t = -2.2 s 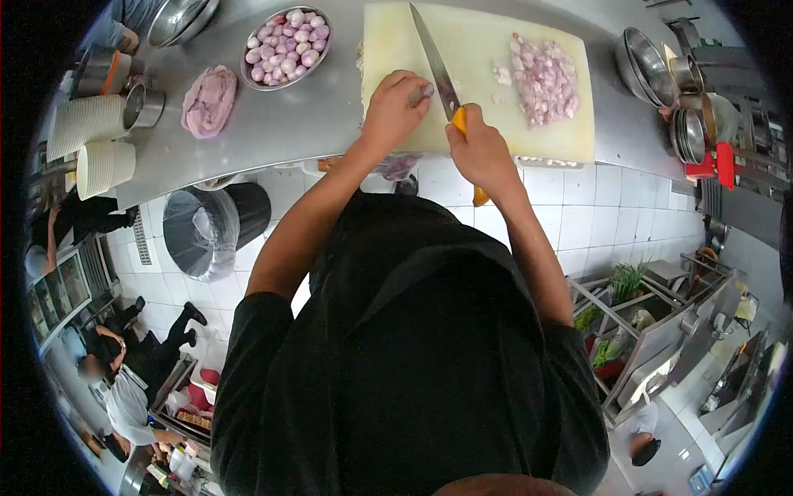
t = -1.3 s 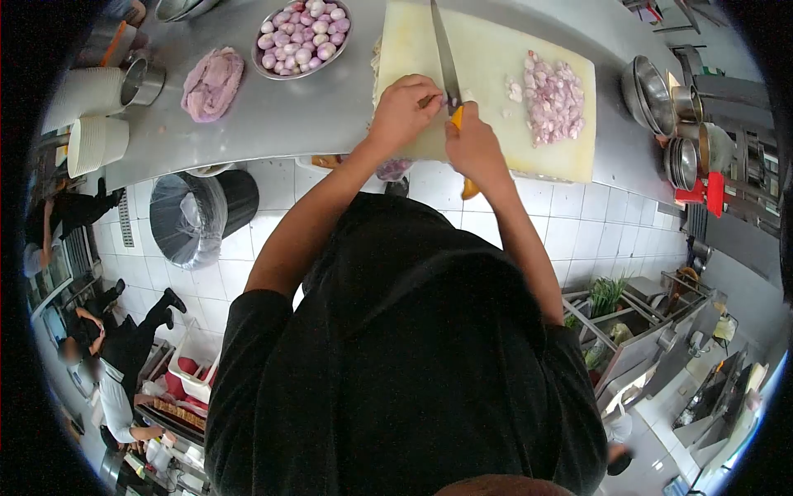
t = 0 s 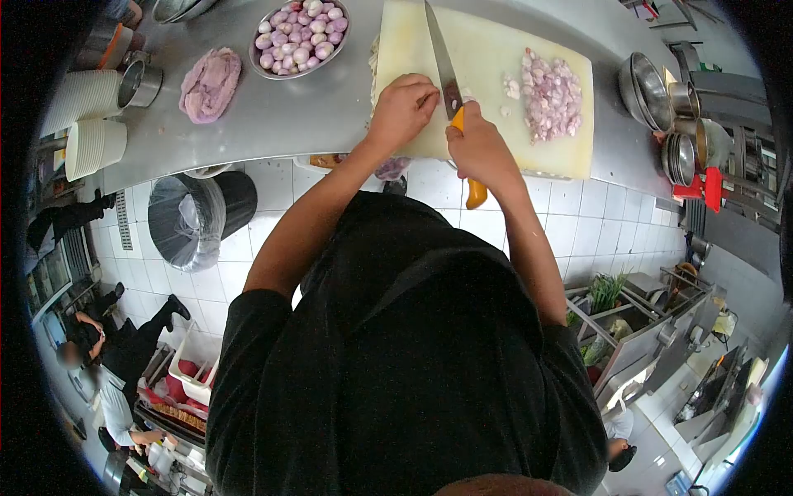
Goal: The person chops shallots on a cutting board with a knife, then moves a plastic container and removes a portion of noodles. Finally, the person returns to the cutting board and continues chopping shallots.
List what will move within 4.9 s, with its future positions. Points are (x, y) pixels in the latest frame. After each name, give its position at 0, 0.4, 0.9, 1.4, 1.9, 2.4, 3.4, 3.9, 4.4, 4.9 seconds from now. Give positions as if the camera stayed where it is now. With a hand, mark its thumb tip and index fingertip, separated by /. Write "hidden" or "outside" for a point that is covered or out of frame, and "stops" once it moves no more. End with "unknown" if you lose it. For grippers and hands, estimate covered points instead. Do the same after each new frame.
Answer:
yellow-handled knife: (452, 99) (447, 97) (491, 104) (456, 109) (459, 108) (451, 104) (456, 113) (457, 105) (458, 118) (452, 111)
right hand: (453, 127)/(463, 120) (445, 122)/(456, 114) (485, 129)/(496, 122) (452, 136)/(463, 132) (458, 140)/(468, 132) (447, 130)/(460, 124) (455, 142)/(465, 139) (457, 132)/(465, 129) (455, 147)/(464, 144) (448, 139)/(458, 136)

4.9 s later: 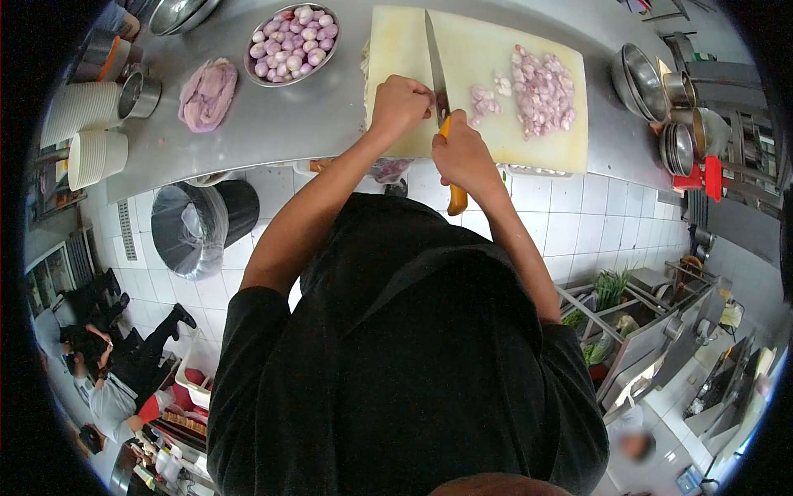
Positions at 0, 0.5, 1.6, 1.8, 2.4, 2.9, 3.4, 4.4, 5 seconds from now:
yellow-handled knife: (442, 109) (471, 87) (460, 98) (453, 96) (436, 105) (447, 113) (455, 118) (443, 92) (445, 101)
peeled shallot: hidden hidden hidden (353, 52) (419, 90) (425, 88) (431, 91) (437, 92) (423, 91)
left hand: (427, 98)/(430, 101) (426, 94)/(427, 90) (289, 65)/(288, 47) (349, 63)/(348, 44) (415, 99)/(418, 80) (425, 96)/(425, 83) (427, 90)/(426, 84) (429, 95)/(429, 87) (422, 98)/(421, 85)
right hand: (439, 137)/(450, 134) (466, 116)/(476, 108) (457, 128)/(469, 116) (451, 126)/(464, 115) (433, 131)/(447, 125) (448, 141)/(464, 136) (455, 144)/(469, 138) (439, 119)/(453, 115) (444, 125)/(458, 117)

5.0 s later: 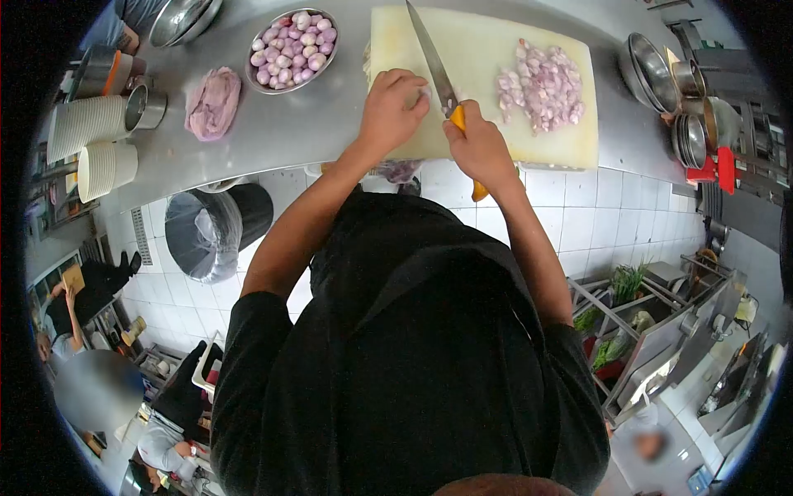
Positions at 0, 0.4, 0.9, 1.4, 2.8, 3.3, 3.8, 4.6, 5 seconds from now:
yellow-handled knife: (449, 100) (437, 106) (430, 89) (423, 88) (434, 86) (438, 100) (441, 105) (439, 102) (434, 97)
right hand: (448, 125)/(463, 116) (438, 131)/(454, 123) (438, 114)/(451, 104) (430, 120)/(443, 110) (442, 116)/(455, 108) (438, 130)/(453, 123) (441, 135)/(455, 128) (440, 126)/(452, 121) (435, 121)/(446, 117)

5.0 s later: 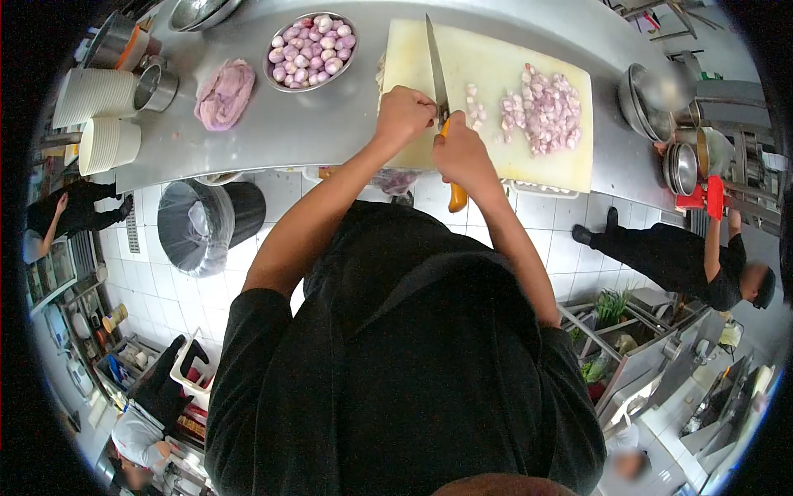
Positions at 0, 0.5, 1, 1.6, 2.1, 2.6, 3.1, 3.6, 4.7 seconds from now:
yellow-handled knife: (444, 112) (444, 105) (469, 103) (445, 123) (482, 118) (501, 102) (495, 95) (484, 101) (484, 101)
left hand: (432, 110)/(433, 112) (434, 111)/(426, 120) (433, 110)/(433, 109) (399, 110)/(397, 99) (401, 117)/(397, 109) (399, 124)/(398, 114) (376, 157)/(375, 146) (283, 225)/(283, 225) unknown
right hand: (441, 135)/(451, 132) (438, 136)/(452, 126) (472, 138)/(480, 126) (454, 161)/(457, 144) (490, 155)/(491, 138) (501, 133)/(511, 117) (482, 139)/(492, 125) (391, 217)/(405, 191) (374, 201)/(386, 183)

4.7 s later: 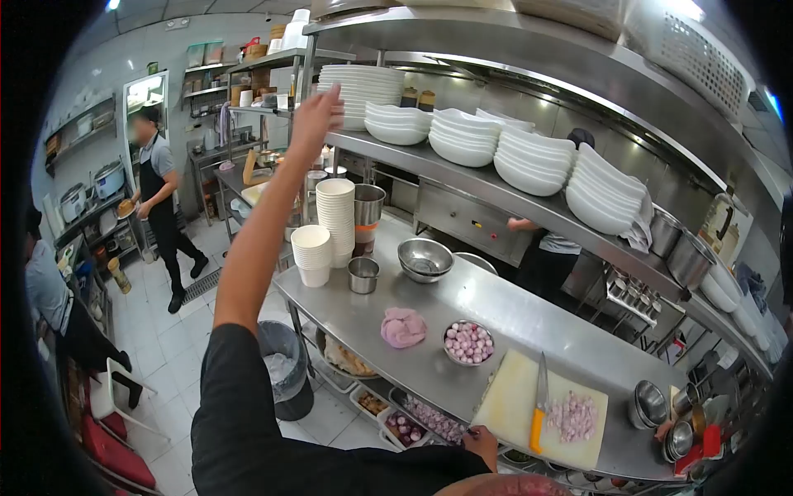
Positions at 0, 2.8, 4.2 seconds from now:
beige plastic container: hidden (194, 301) (248, 349)
ribbed beige plastic lid: hidden (137, 284) (255, 334)
left hand: (334, 85)/(342, 100) (189, 319)/(190, 311) (241, 281)/(236, 276)
right hand: (464, 436)/(474, 431) (174, 251)/(170, 243) (275, 362)/(296, 375)

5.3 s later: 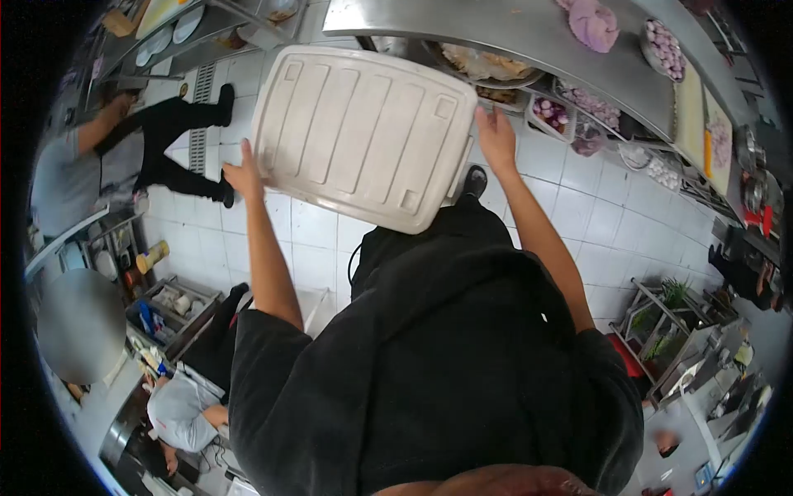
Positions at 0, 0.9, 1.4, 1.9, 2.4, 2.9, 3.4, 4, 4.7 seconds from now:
beige plastic container: (368, 149) (366, 133) stops
ribbed beige plastic lid: (363, 136) (225, 181) (181, 294) (181, 273) (173, 277) (171, 275) (168, 272) (163, 265) (158, 262)
portion of dried noodles: hidden (398, 107) (348, 101) (358, 99) (374, 99) (342, 117) (340, 130) (348, 138) (332, 153)
left hand: (245, 141)/(224, 163) (180, 264)/(186, 253) (173, 363)/(174, 367) (171, 343)/(167, 343) (168, 346)/(164, 347) (164, 342)/(158, 342) (162, 340)/(156, 342) (159, 351)/(155, 353) (151, 334)/(143, 338)
right hand: (476, 110)/(494, 106) (360, 60)/(355, 67) (396, 110)/(394, 102) (397, 91)/(395, 86) (403, 94)/(400, 88) (380, 99)/(386, 94) (370, 160)/(381, 146) (381, 134)/(381, 92) (382, 148)/(370, 134)

